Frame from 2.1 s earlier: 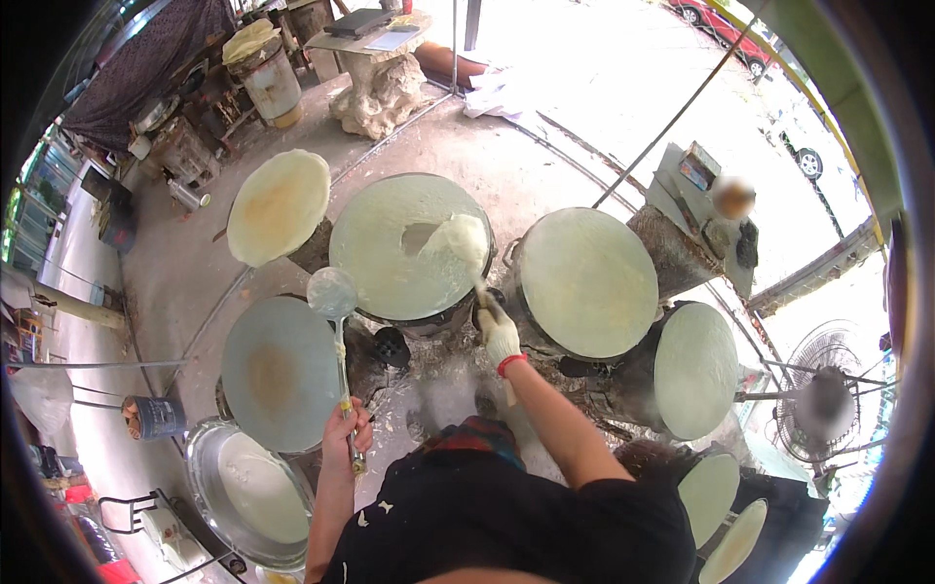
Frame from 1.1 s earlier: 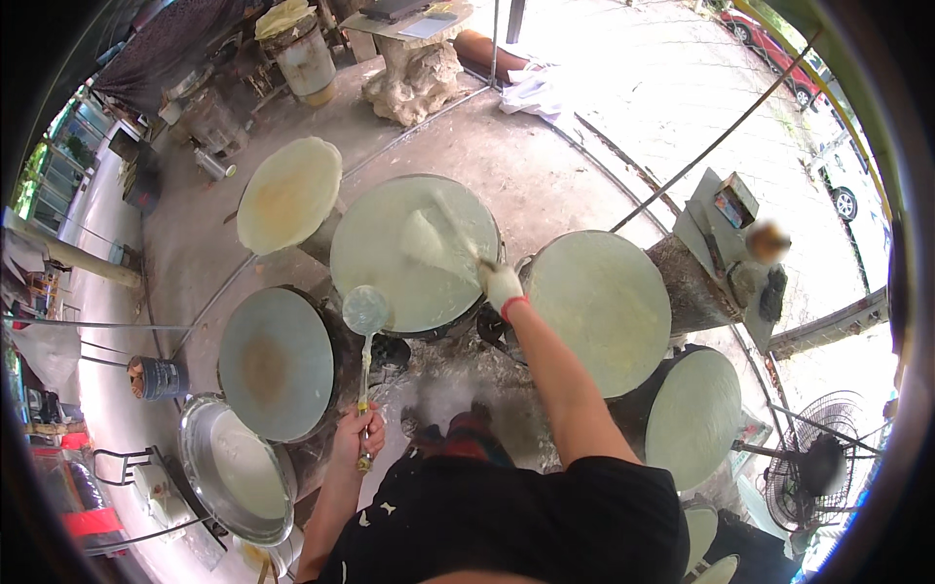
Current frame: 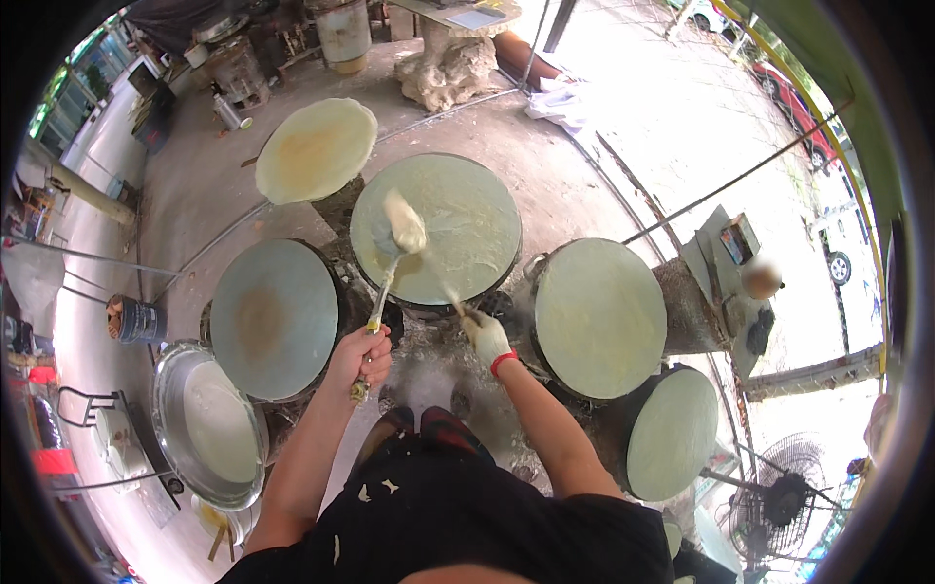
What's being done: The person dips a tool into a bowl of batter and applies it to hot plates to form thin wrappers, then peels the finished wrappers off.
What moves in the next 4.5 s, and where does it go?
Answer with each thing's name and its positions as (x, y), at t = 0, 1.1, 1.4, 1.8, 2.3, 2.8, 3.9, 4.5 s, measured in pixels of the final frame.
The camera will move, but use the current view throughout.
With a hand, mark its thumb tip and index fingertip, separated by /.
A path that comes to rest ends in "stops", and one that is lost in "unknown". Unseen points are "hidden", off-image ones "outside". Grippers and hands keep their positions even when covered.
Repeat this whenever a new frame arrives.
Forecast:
long-handled metal ladle: (384, 291) (254, 304) (224, 306) (216, 318) (184, 334) (190, 385) (265, 435) (245, 451)
flat wooden batter spreader: (454, 301) (333, 320) (309, 319) (319, 310) (273, 320) (286, 287) (301, 298) (309, 371)
left hand: (374, 334)/(382, 335) (251, 340)/(248, 328) (226, 346)/(219, 324) (207, 362)/(204, 340) (197, 381)/(194, 367) (211, 413)/(212, 408) (285, 482)/(276, 473) (261, 495)/(249, 484)
right hand: (466, 321)/(464, 310) (334, 343)/(338, 333) (312, 332)/(319, 328) (309, 329)/(317, 320) (290, 331)/(294, 326) (294, 308)/(298, 306) (297, 313)/(303, 316) (324, 392)/(329, 393)

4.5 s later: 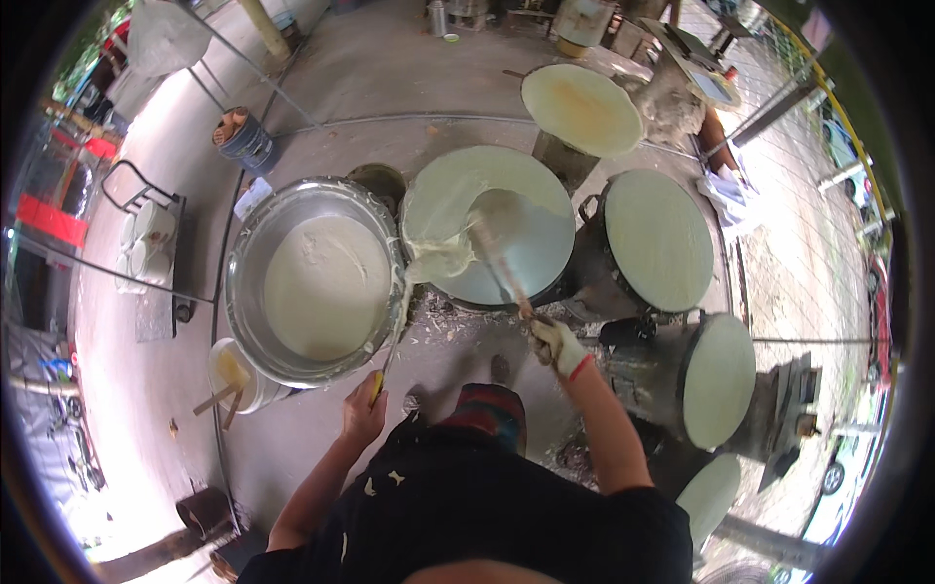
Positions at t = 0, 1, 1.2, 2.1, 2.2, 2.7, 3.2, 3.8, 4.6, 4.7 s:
long-handled metal ladle: (397, 333) (284, 350) (307, 348) (449, 342) (453, 336) (413, 335) (406, 330) (416, 324) (434, 345) (435, 328)
flat wooden batter spreader: (516, 292) (468, 328) (465, 336) (558, 279) (570, 251) (540, 262) (529, 284) (526, 265) (560, 263) (548, 310)
left hand: (381, 390)/(375, 371) (295, 407)/(297, 395) (311, 406)/(313, 394) (450, 398)/(457, 390) (449, 395)/(455, 387) (407, 381)/(416, 372) (390, 375)/(401, 369) (410, 365)/(418, 360) (441, 375)/(443, 383) (447, 359)/(445, 368)
right hand: (524, 320)/(519, 323) (459, 335)/(457, 332) (468, 350)/(469, 350) (561, 300)/(564, 301) (567, 261)/(570, 259) (547, 280)/(546, 270) (524, 294)/(521, 287) (538, 265)/(538, 258) (559, 289)/(554, 287) (556, 314)/(551, 312)

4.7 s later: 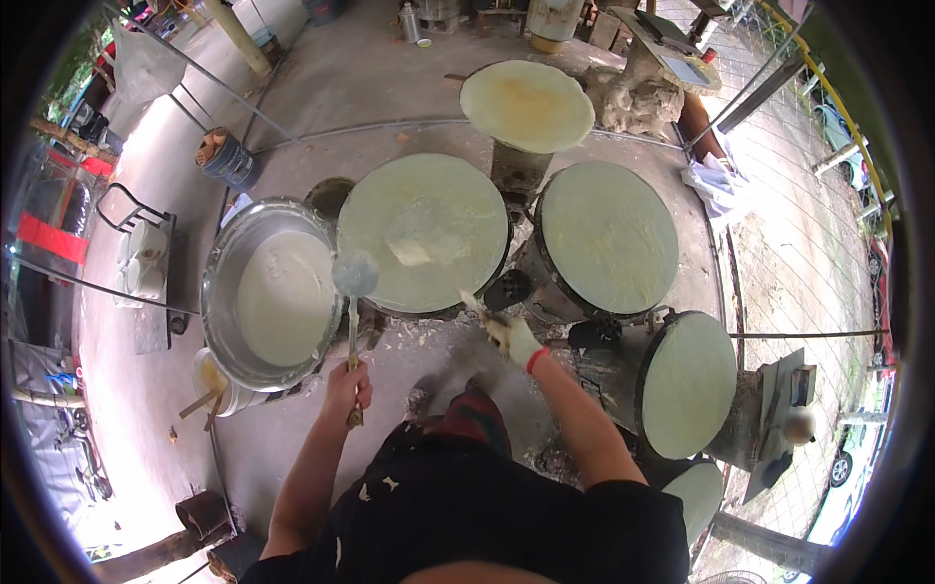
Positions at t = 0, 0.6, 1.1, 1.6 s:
long-handled metal ladle: (354, 336) (308, 319) (391, 401) outside
flat wooden batter spreader: (485, 314) (459, 325) (517, 464) outside
left hand: (365, 364)/(363, 373) (306, 363)/(314, 365) (370, 420)/(368, 426) outside
right hand: (492, 319)/(489, 316) (446, 333)/(446, 326) (489, 480)/(503, 472) outside

